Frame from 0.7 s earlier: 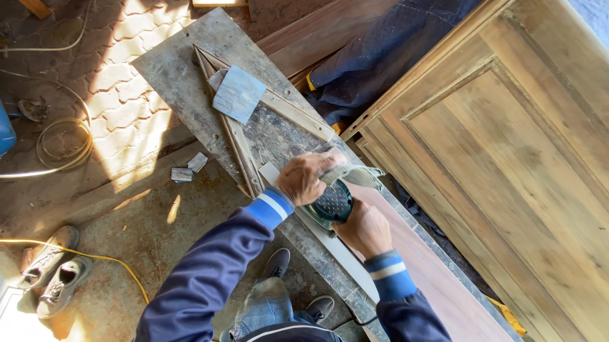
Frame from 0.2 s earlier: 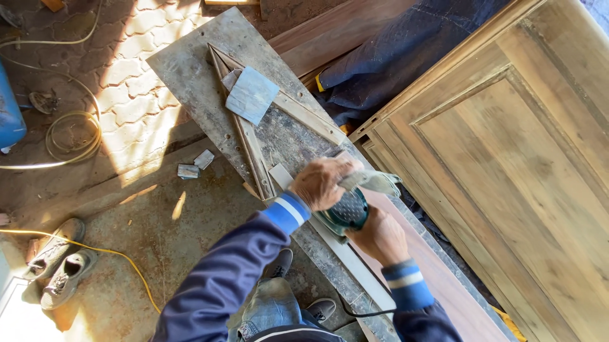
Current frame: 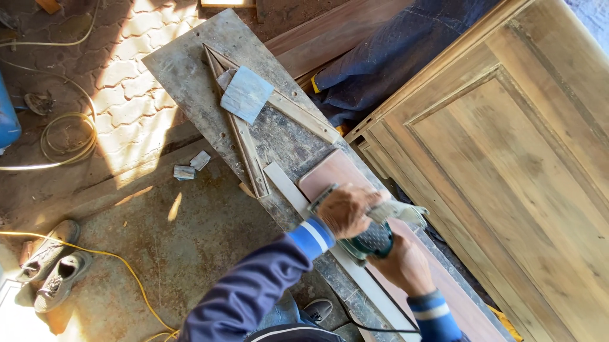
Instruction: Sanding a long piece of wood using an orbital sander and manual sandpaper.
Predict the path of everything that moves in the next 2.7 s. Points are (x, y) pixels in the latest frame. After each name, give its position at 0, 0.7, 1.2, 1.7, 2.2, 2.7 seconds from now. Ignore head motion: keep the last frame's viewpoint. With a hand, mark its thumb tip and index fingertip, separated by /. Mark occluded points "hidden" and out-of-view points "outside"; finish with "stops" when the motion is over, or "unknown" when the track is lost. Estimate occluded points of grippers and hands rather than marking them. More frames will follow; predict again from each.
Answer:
teal electric orbital sander: (364, 234) (406, 282) (352, 208) (371, 246) outside outside
folded pale sandpaper: (395, 211) (452, 273) (370, 180) (381, 206) (438, 280) outside
left hand: (370, 211)/(385, 196) (425, 272)/(436, 257) (340, 185)/(353, 170) (367, 209)/(372, 204) (432, 292)/(431, 276) outside
right hand: (371, 257)/(381, 240) (413, 313)/(427, 303) (355, 234)/(367, 228) (379, 274)/(383, 270) outside outside

